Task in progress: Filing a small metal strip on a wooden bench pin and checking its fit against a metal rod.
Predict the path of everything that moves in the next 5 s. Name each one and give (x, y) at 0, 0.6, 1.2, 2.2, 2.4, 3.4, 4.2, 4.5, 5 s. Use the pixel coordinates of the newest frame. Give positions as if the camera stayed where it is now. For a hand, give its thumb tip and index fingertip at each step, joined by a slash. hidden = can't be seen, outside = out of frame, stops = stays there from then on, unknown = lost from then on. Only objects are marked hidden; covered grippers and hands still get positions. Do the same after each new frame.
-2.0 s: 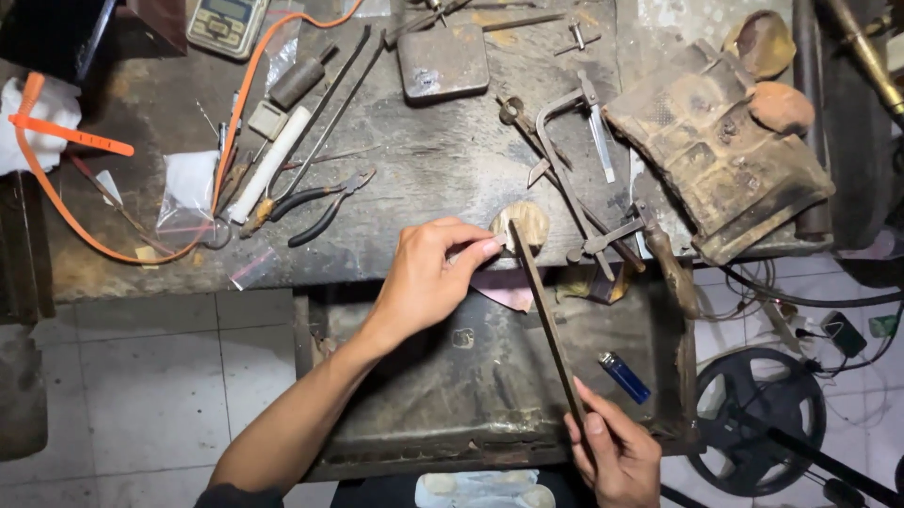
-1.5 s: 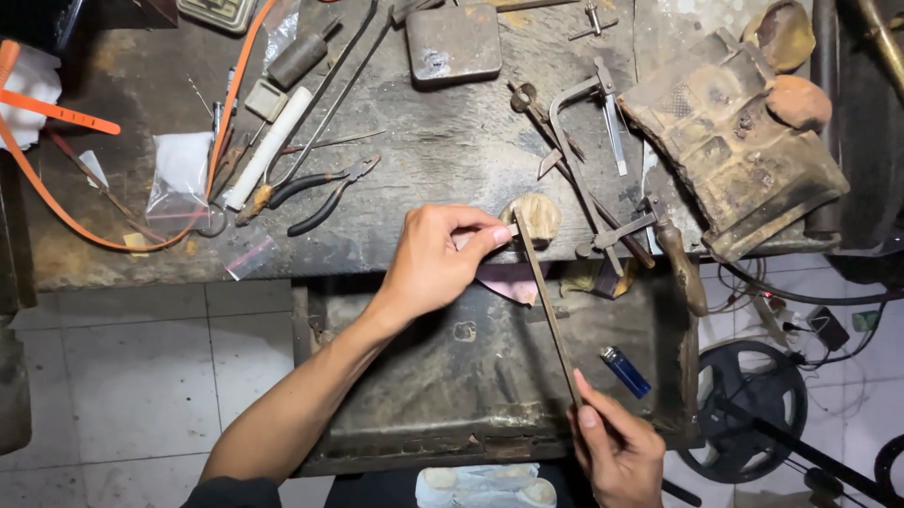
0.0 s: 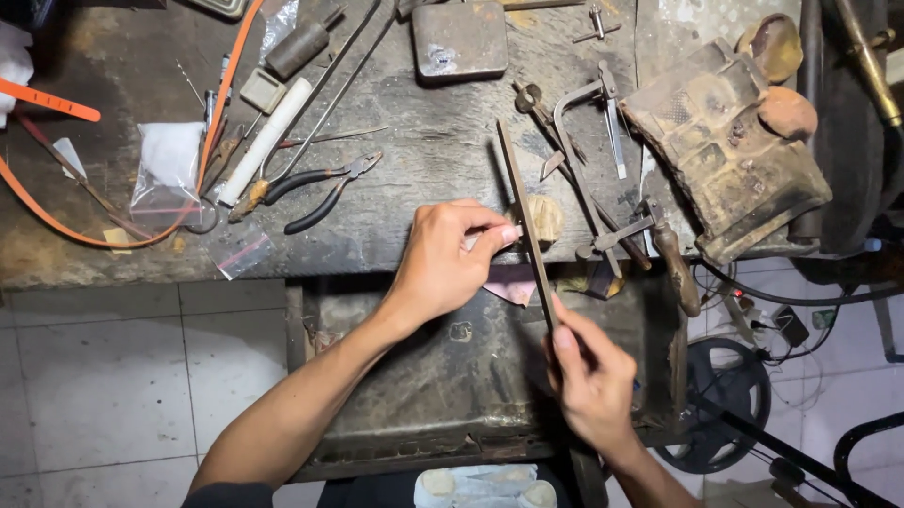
large flat metal file: (544, 288) (565, 347) (537, 251) (537, 249) (536, 231) (542, 249) (532, 232) (557, 311) (545, 290)
right hand: (560, 334)/(555, 303) (583, 380)/(571, 351) (550, 289)/(544, 257) (551, 271)/(546, 245) (554, 255)/(539, 232) (555, 281)/(544, 250) (549, 252)/(539, 226) (574, 350)/(567, 322) (555, 329)/(554, 295)

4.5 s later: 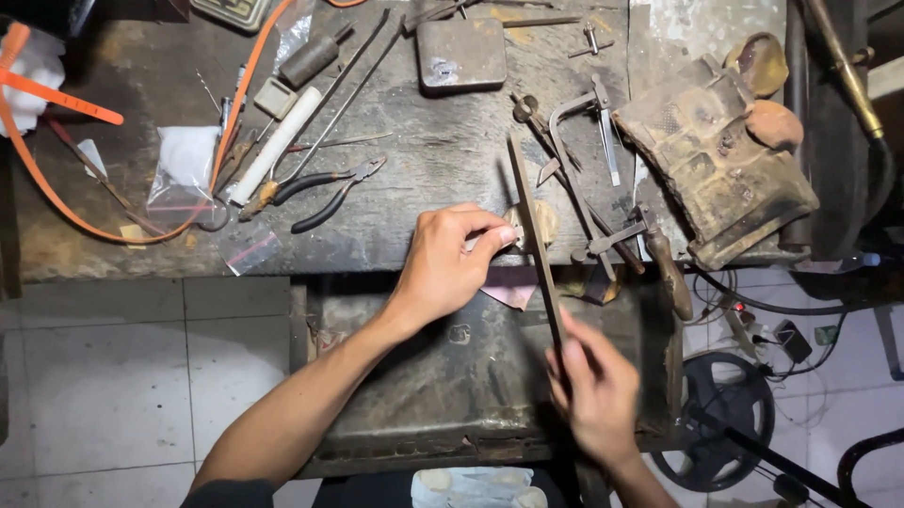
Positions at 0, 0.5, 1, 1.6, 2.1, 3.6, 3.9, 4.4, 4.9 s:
large flat metal file: (552, 310) (539, 288) (561, 356) (532, 235) (559, 368) (548, 312) (549, 338) (549, 304) (532, 248)
right hand: (568, 347)/(561, 321) (548, 326)/(548, 293) (576, 394)/(570, 361) (548, 266)/(535, 238) (574, 408)/(570, 368) (564, 350)/(556, 317) (562, 375)/(556, 340) (565, 344)/(561, 304) (541, 287)/(537, 255)

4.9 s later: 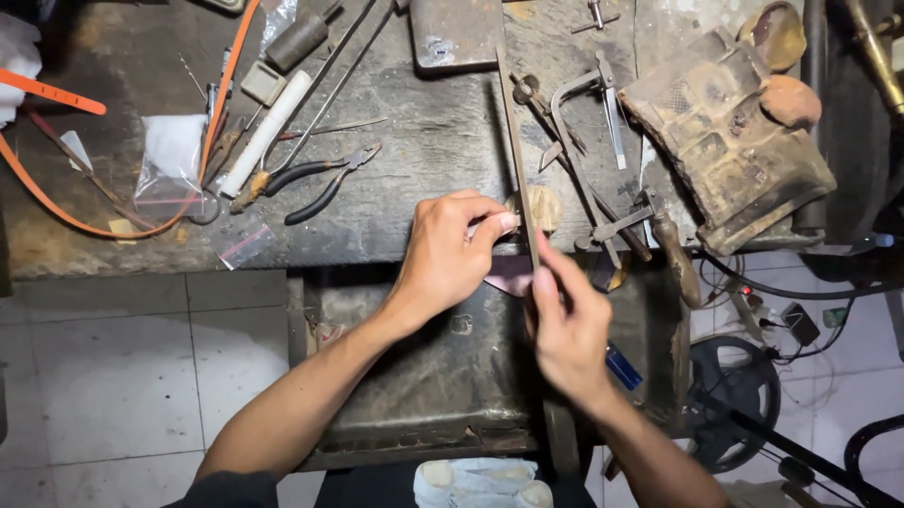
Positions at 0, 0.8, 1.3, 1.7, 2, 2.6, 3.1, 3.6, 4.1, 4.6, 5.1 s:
large flat metal file: (530, 233) (528, 231) (551, 355) (529, 227) (560, 345) (554, 339) (553, 341) (557, 343) (574, 358) (560, 359) (532, 261)
small silver metal strip: (510, 222) (508, 219) (507, 216) (510, 222) (456, 246) (436, 242) (426, 237) (442, 253) (471, 242) (502, 220) (498, 219)
left hand: (507, 215)/(510, 225) (505, 212)/(511, 221) (504, 209)/(508, 214) (509, 220)/(512, 226) (462, 249)/(459, 239) (434, 253)/(422, 240) (433, 260)/(414, 221) (439, 261)/(437, 250) (472, 249)/(475, 241) (502, 220)/(500, 219) (498, 217)/(498, 218)
right hand: (539, 274)/(535, 240) (539, 267)/(536, 229) (565, 392)/(562, 356) (548, 262)/(538, 224) (565, 386)/(575, 346) (551, 370)/(575, 338) (549, 369)/(574, 333) (550, 372)/(575, 335) (583, 402)/(584, 358) (577, 395)/(570, 358) (543, 300)/(543, 263)

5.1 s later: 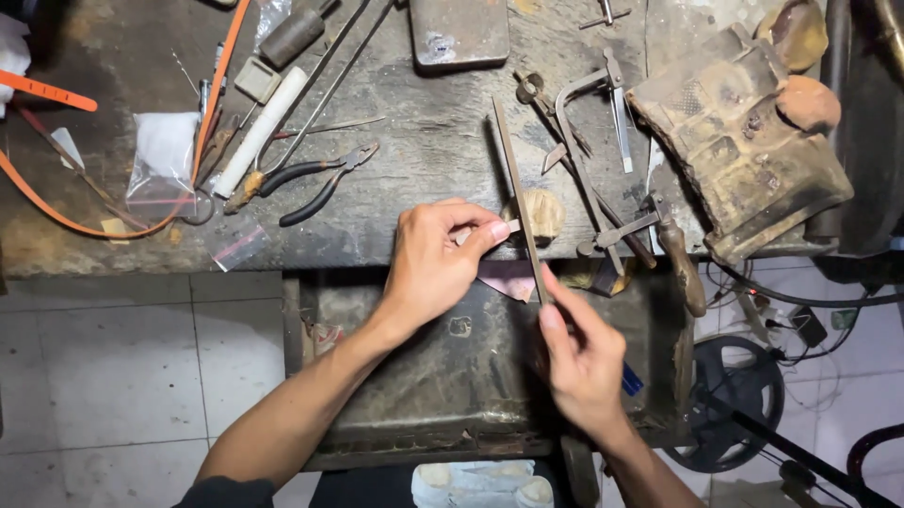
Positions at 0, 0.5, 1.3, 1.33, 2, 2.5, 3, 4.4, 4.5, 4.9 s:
large flat metal file: (537, 272) (562, 348) (544, 274) (549, 298) (530, 228) (553, 349) (542, 290) (534, 269) (530, 241) (566, 363)
right hand: (547, 313)/(548, 274) (579, 385)/(573, 345) (556, 314)/(551, 273) (561, 333)/(555, 291) (540, 244)/(528, 208) (562, 386)/(564, 344) (553, 326)/(551, 279) (543, 308)/(547, 266) (538, 267)/(536, 229) (582, 405)/(576, 362)

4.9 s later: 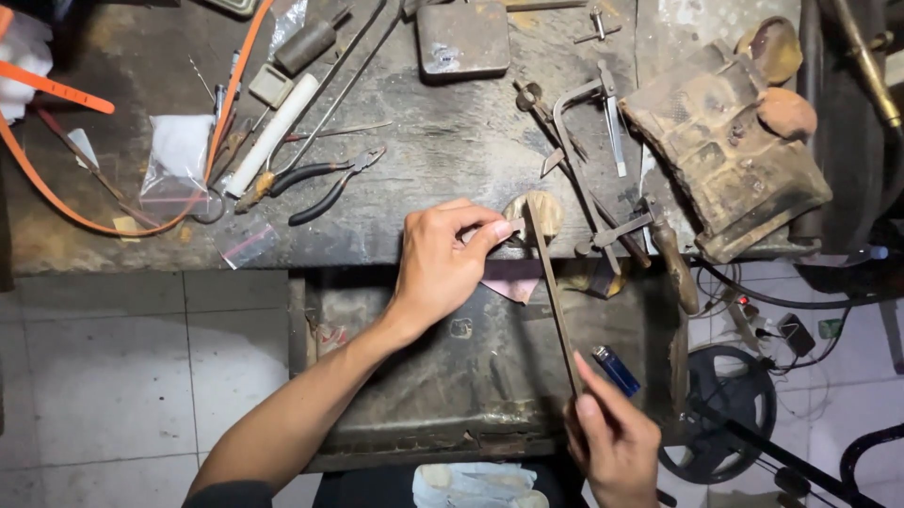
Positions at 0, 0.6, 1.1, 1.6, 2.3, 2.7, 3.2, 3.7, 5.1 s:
large flat metal file: (568, 358) (547, 275) (534, 237) (561, 346) (565, 356) (566, 357) (566, 356) (566, 358) (618, 344)
small silver metal strip: (508, 227) (509, 226) (509, 228) (452, 248) (435, 249) (439, 243) (443, 253) (437, 243) (478, 289)
left hand: (506, 223)/(507, 224) (505, 224)/(508, 226) (508, 225)/(509, 226) (458, 248)/(460, 236) (443, 259)/(438, 245) (438, 251)/(439, 232) (435, 255)/(435, 244) (429, 248)/(428, 235) (486, 288)/(492, 270)
right hand: (585, 398)/(577, 357) (559, 311)/(553, 269) (543, 258)/(540, 220) (553, 376)/(571, 344) (567, 379)/(582, 352) (566, 381)/(581, 353) (566, 379)/(578, 354) (568, 380)/(579, 353) (608, 361)/(609, 320)

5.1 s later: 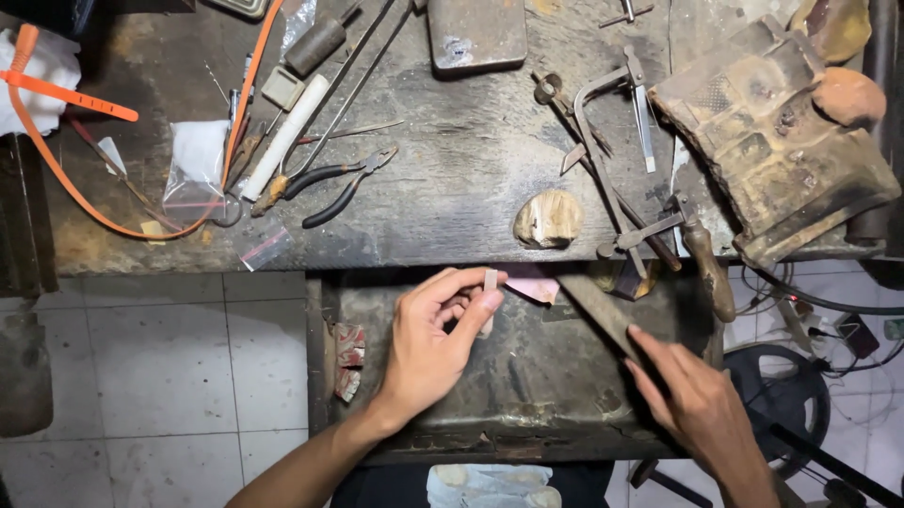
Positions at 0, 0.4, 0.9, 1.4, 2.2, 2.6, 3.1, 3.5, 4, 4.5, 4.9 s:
large flat metal file: (643, 353) (620, 381) (582, 371) (557, 269) (578, 342) (557, 236) (585, 365) (553, 238) (579, 363) (563, 247) (581, 360)
small silver metal strip: (489, 298) (522, 232) (537, 220) (538, 222) (537, 220) (541, 224) (537, 217) (541, 222) (537, 218) (544, 226) (539, 218)
left hand: (496, 297)/(504, 277) (515, 242)/(522, 227) (527, 229)/(535, 222) (529, 225)/(536, 219) (535, 226)/(541, 224) (538, 225)/(542, 226) (531, 223)/(535, 219) (531, 222)/(538, 218) (533, 225)/(535, 220) (542, 228)/(545, 226) (533, 225)/(535, 221)
right hand: (632, 369)/(633, 327) (626, 436)/(639, 391) (594, 416)/(591, 375) (565, 306)/(561, 266) (589, 381)/(582, 349) (560, 249)/(550, 210) (596, 410)/(595, 368) (558, 266)/(555, 224) (589, 407)/(587, 364) (568, 268)/(564, 230) (593, 405)/(592, 364)

